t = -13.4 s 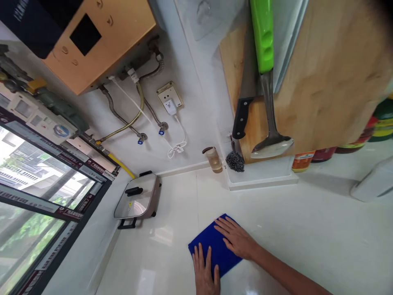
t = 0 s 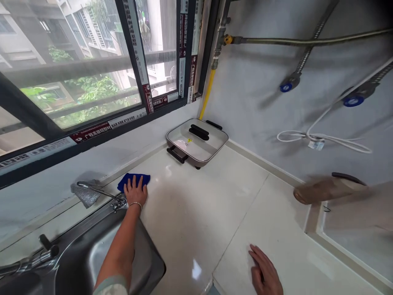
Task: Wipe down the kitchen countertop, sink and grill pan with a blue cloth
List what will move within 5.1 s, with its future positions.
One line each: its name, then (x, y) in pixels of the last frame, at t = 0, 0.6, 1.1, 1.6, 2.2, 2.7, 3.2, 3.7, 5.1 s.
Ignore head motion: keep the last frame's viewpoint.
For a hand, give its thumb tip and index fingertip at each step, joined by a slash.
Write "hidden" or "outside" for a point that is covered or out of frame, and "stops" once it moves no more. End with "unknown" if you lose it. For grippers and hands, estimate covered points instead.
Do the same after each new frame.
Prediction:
blue cloth: (133, 182) (164, 170) (201, 215) (232, 256) (210, 253) (207, 264) (235, 253) (234, 253) (251, 273)
left hand: (145, 185)/(142, 177) (173, 175)/(171, 166) (210, 233)/(213, 214) (238, 280)/(246, 269) (191, 258)/(190, 256) (189, 262)/(187, 252) (211, 251)/(205, 249) (223, 249)/(220, 246) (229, 230)/(227, 229)
right hand: (255, 269)/(250, 253) (255, 269)/(250, 253) (253, 267)/(248, 252) (254, 265)/(247, 251) (251, 260)/(244, 247) (221, 248)/(212, 235) unknown

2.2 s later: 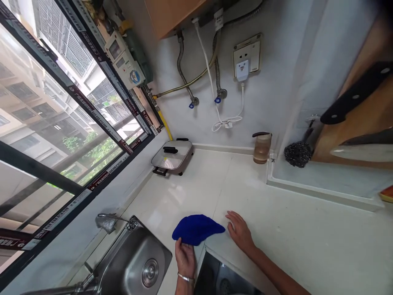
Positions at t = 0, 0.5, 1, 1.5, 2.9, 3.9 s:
blue cloth: (196, 229) (196, 238) (215, 222) (215, 223) (234, 233) (236, 237)
left hand: (182, 237)/(182, 236) (179, 237)/(180, 234) (196, 226)/(194, 229) (202, 221)/(204, 223) (209, 209)/(210, 210) (206, 228)/(208, 225)
right hand: (229, 223)/(223, 216) (206, 224)/(198, 217) unknown

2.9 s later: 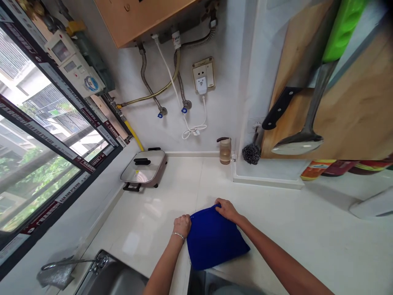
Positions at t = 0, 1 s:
left hand: (189, 219)/(190, 220) (189, 242)/(191, 238)
right hand: (217, 207)/(214, 206) (236, 223)/(233, 216)

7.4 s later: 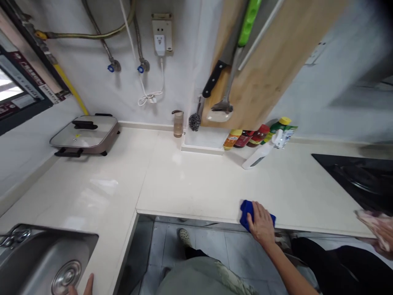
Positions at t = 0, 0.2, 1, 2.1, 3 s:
blue cloth: (255, 216) (253, 219) (152, 207) (106, 264) outside
right hand: (249, 215)/(253, 202) (245, 216)/(251, 204) (145, 212)/(145, 196) (97, 281)/(86, 264) outside

